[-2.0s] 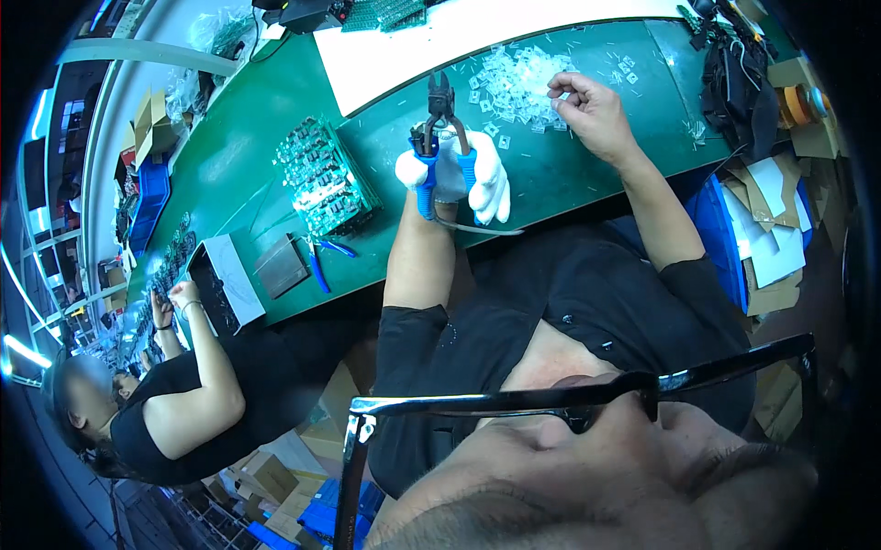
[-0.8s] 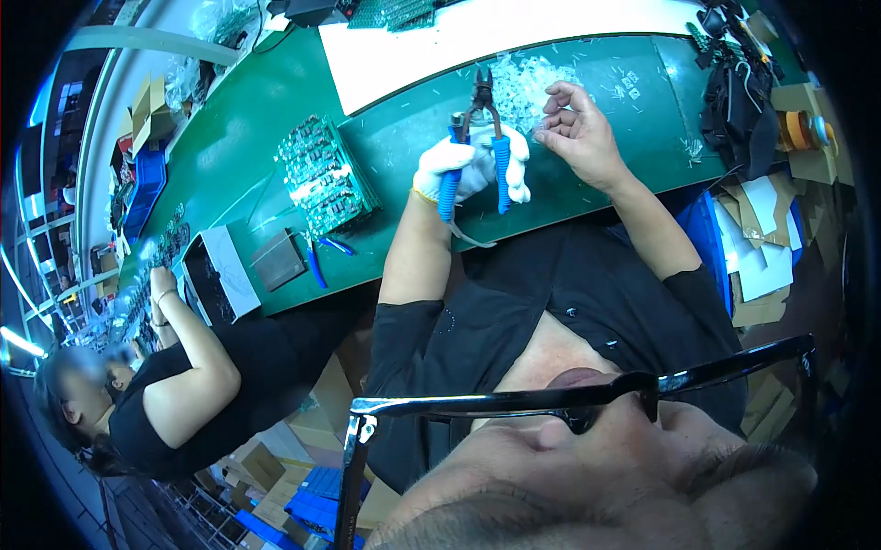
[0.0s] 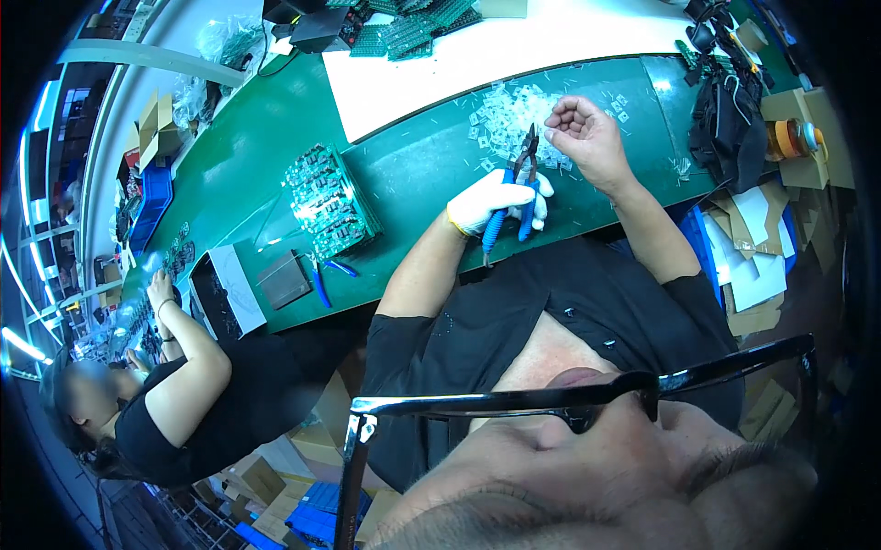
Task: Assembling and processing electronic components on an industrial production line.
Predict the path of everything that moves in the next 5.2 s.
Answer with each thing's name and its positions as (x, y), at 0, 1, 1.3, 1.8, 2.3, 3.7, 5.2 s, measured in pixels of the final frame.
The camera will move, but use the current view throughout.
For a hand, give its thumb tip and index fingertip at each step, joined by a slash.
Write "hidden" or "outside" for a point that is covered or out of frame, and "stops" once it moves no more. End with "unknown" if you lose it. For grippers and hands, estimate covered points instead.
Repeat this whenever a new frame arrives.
blue-handled cutting pliers: (522, 175) (509, 160) (512, 161) (511, 163) (517, 163) (525, 175) (516, 166)
small clear plastic piece: hidden hidden hidden (614, 109) (546, 117) (540, 114) hidden
left hand: (529, 194)/(547, 192) (526, 174)/(536, 179) (523, 179)/(536, 175) (522, 180)/(534, 175) (531, 181)/(542, 178) (542, 189)/(546, 189) (531, 182)/(539, 178)
right hand: (547, 132)/(550, 111) (549, 125)/(553, 105) (595, 110)/(598, 95) (615, 118)/(618, 99) (553, 117)/(550, 108) (544, 122)/(538, 96) (617, 108)/(613, 101)

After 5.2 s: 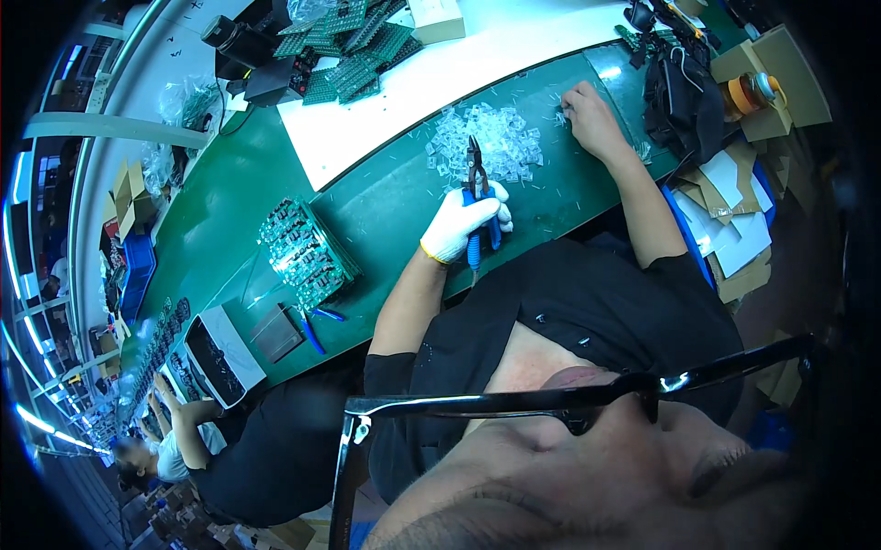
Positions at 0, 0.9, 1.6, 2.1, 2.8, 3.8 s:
small clear plastic piece: (563, 109) (490, 139) (500, 137) hidden hidden hidden
small clear plastic piece: hidden hidden hidden (568, 99) (484, 136) hidden
right hand: (569, 108)/(564, 102) (493, 138)/(490, 132) (501, 142)/(498, 135) (570, 100)/(567, 89) (488, 129)/(483, 132) (539, 128)/(539, 122)

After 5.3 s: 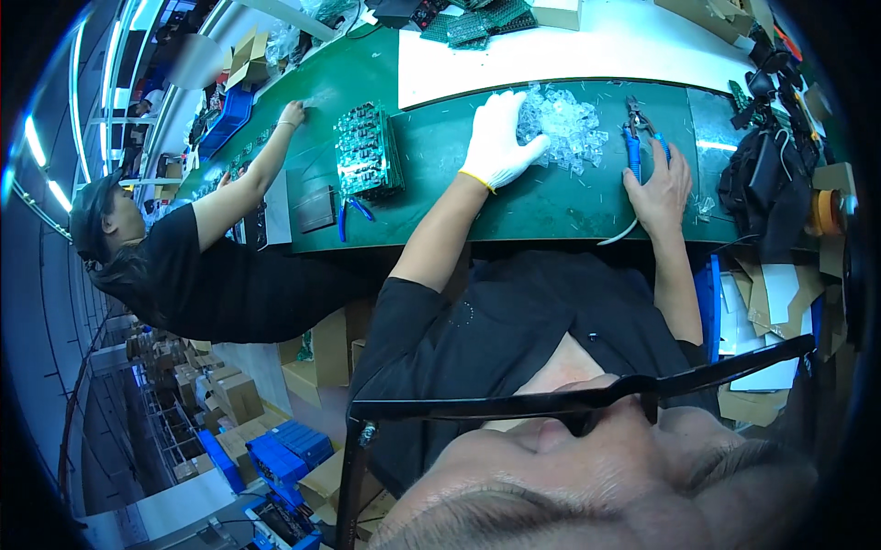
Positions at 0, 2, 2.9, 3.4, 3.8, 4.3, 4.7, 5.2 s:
pile of clear plastic pieces: (562, 126) (533, 140) (557, 157) (558, 157) (554, 136) (519, 137) (503, 139) (447, 144)
left hand: (541, 143)/(519, 97) (539, 174)/(532, 104) (565, 109)/(563, 95) (561, 92)/(559, 79) (564, 156)/(553, 102) (548, 144)/(543, 117) (517, 144)/(493, 103) (473, 147)/(443, 117)
right hand: (635, 171)/(659, 138) (557, 180)/(552, 104) (568, 82)/(557, 86) (562, 76)/(556, 72) (598, 104)/(591, 88) (534, 132)/(546, 108) (545, 100)/(557, 81) (537, 172)/(531, 123)

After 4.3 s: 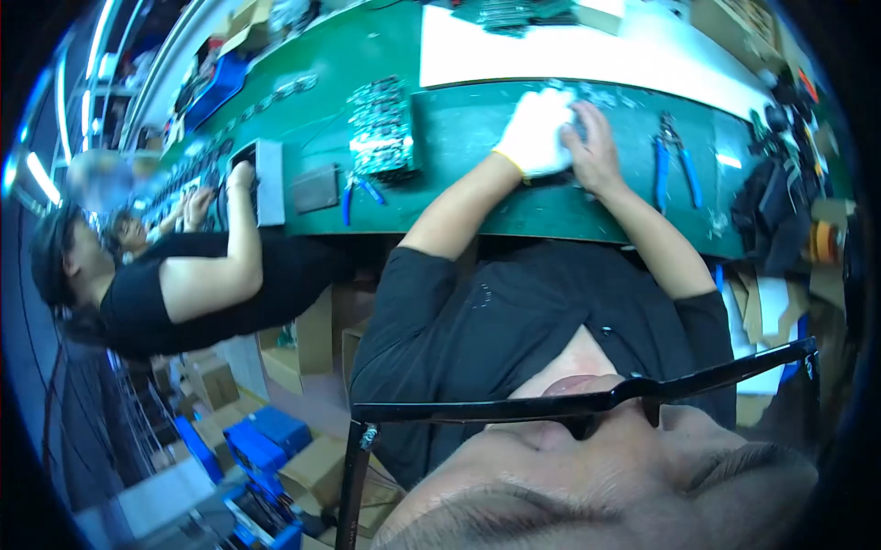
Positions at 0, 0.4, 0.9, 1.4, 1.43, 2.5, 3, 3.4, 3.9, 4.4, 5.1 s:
stack of assembled green circuit boards: (383, 129) (383, 129) (383, 129) (383, 129) (383, 129) (381, 130) (328, 126) (351, 124) (347, 144) (312, 132) (284, 158)
pile of clear plastic pieces: (567, 135) (558, 136) (519, 134) (501, 141) stops
left hand: (575, 141)/(572, 113) (546, 138)/(525, 93) (502, 135)/(473, 100) (404, 115)/(355, 94) (384, 114)/(340, 103) (367, 109)/(381, 107) (311, 123)/(322, 105) (334, 119)/(348, 104) (333, 136)/(352, 122) (292, 128)/(296, 120) (264, 159)/(258, 181)
right hand: (565, 128)/(576, 105) (578, 98)/(590, 80) (565, 168)/(564, 118) (532, 158)/(530, 116) (513, 151)/(511, 113) (393, 121)/(394, 124) (384, 93)/(397, 71) (434, 332)/(445, 345) (423, 348)/(435, 363) (433, 332)/(435, 349) (428, 338)/(439, 358)

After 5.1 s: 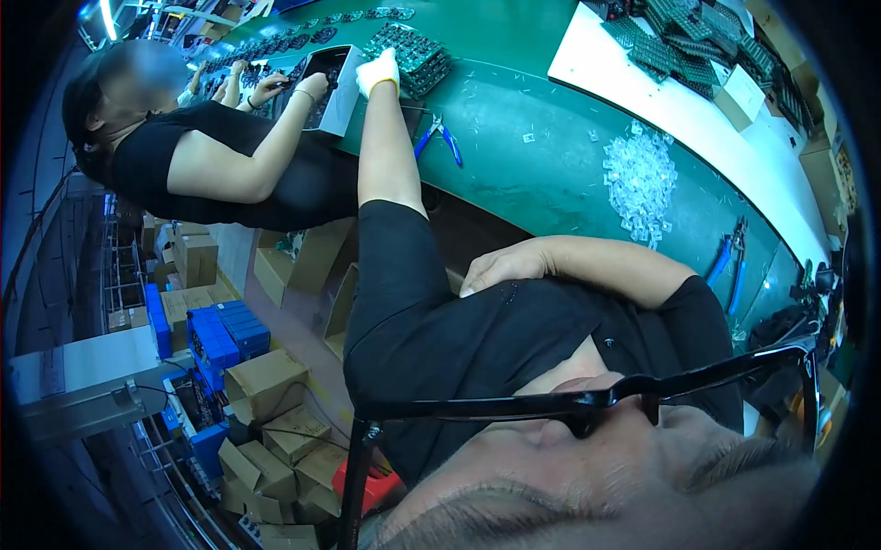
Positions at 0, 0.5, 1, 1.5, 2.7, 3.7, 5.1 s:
stack of assembled green circuit boards: (409, 60) (441, 52) stops
pile of clear plastic pieces: (640, 180) (640, 180) (640, 180) (640, 180) (648, 188) (646, 199) (647, 211)
left hand: (390, 51)/(370, 67) (581, 182)/(557, 125) (571, 139)/(534, 92) (560, 81)/(516, 59) (659, 172)/(663, 140) (680, 98)/(673, 64) (667, 139)/(669, 134)
right hand: (466, 296)/(460, 319) (479, 286)/(467, 304) (479, 291)/(470, 306) (490, 293)/(495, 313) (621, 221)/(667, 172) (684, 111)/(691, 102) (651, 175)/(674, 134)

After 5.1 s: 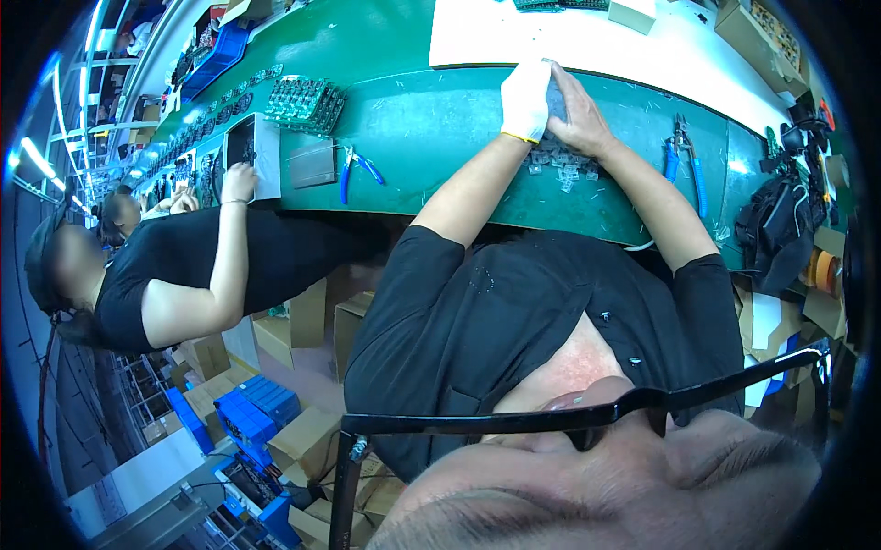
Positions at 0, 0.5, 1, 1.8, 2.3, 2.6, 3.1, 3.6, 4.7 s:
handful of clear plastic pieces: (555, 99) (550, 72) (498, 27) stops
left hand: (546, 69)/(548, 64) (527, 52)/(533, 52) (480, 5)/(479, 3) (436, 33)/(410, 31) (444, 33)/(441, 51) (440, 27)/(442, 50) (439, 25)/(442, 55) (445, 31)/(436, 51) (443, 36)/(439, 55)
right hand: (548, 113)/(551, 61) (535, 63)/(533, 50) (492, 11)/(489, 10) (595, 91)/(605, 72) (561, 103)/(588, 73) (559, 106)/(582, 79) (559, 108)/(582, 83) (566, 108)/(585, 86) (573, 104)/(590, 85)

